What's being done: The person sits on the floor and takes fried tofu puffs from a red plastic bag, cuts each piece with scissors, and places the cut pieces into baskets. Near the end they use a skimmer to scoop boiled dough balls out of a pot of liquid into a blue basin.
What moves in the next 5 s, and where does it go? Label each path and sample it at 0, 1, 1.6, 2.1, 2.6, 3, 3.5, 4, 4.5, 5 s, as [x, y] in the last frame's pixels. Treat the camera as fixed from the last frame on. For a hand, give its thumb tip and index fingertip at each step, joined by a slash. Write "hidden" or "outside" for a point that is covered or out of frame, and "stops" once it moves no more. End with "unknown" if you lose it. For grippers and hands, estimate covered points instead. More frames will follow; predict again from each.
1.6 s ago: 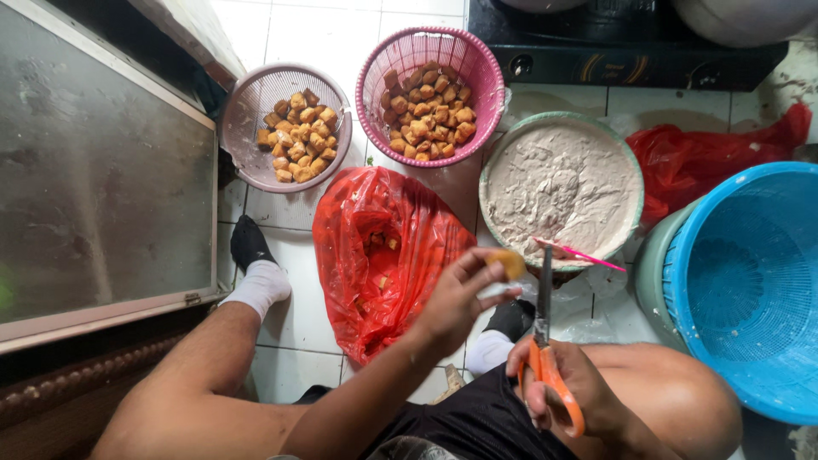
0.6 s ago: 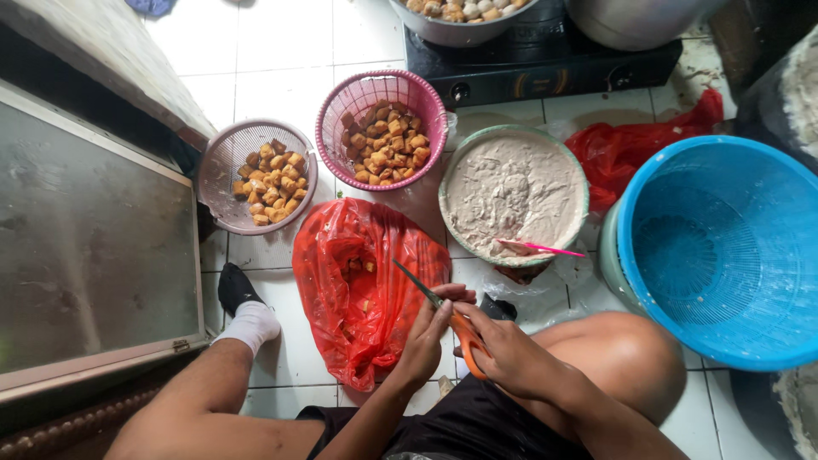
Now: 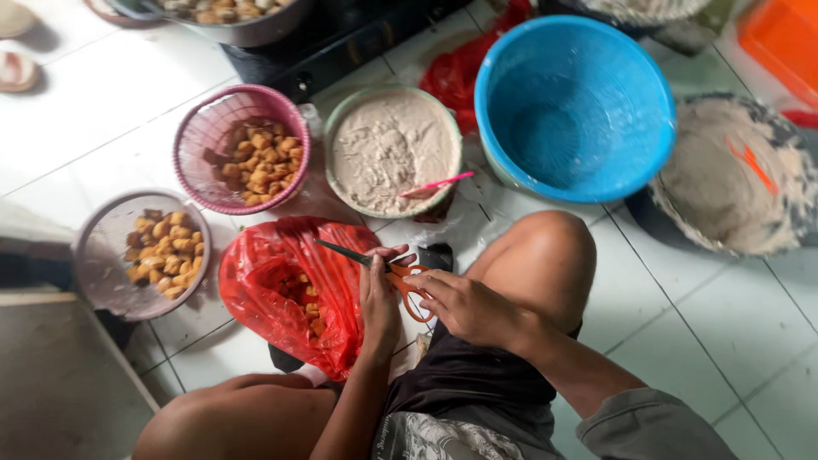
orange-handled scissors: [386, 270] [347, 295] hidden hidden hidden hidden hidden hidden [298, 314] [298, 314]
wire skimmer with wooden handle: hidden outside outside outside outside outside outside outside [583, 120] [601, 197]
scoop of boiled dough balls: hidden hidden hidden hidden hidden outside outside outside outside [544, 113]
left hand: [375, 258]/[391, 253] [336, 279]/[347, 274] [270, 290]/[266, 300] [275, 308]/[267, 315] [300, 274]/[285, 271] [194, 287]/[174, 276] [276, 285]/[260, 255] [431, 182]/[427, 133] [602, 240]/[600, 176] [589, 296]/[609, 244]
right hand: [424, 304]/[409, 281] outside outside outside outside outside [425, 8]/[431, 2] [462, 23]/[466, 12] [603, 214]/[583, 194] [576, 288]/[609, 256]

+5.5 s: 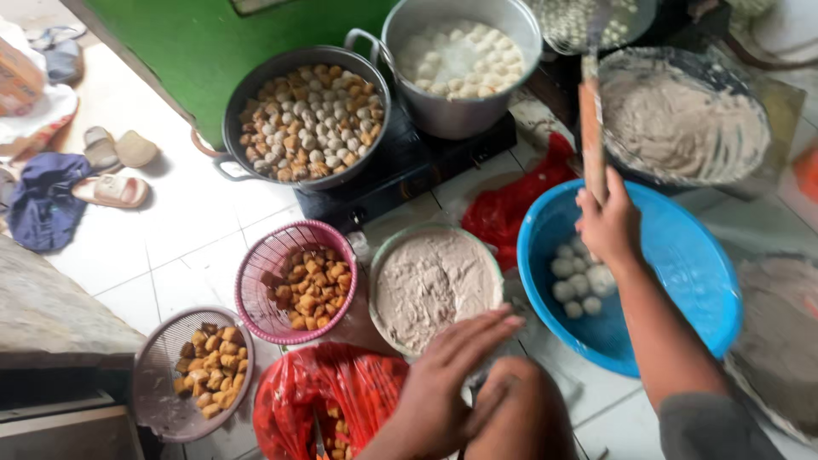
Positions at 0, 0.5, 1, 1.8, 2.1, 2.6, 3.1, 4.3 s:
wire skimmer with wooden handle: [589, 87] [485, 80] [449, 89] [490, 111] [533, 119] [674, 306] [706, 361] [504, 85]
scoop of boiled dough balls: hidden hidden [447, 54] [473, 56] [503, 45] [636, 173] [604, 273] [604, 273]
left hand: [503, 383]/[509, 329] [449, 295]/[447, 266] [473, 198]/[452, 172] [510, 269]/[486, 228] [558, 309]/[530, 255] outside/[634, 395] outside [396, 367]/[395, 348]
right hand: [583, 194]/[591, 176] [490, 123]/[494, 121] [444, 134]/[445, 132] [484, 193]/[487, 184] [526, 216]/[527, 203] [668, 441]/[665, 416] outside [518, 118]/[524, 129]

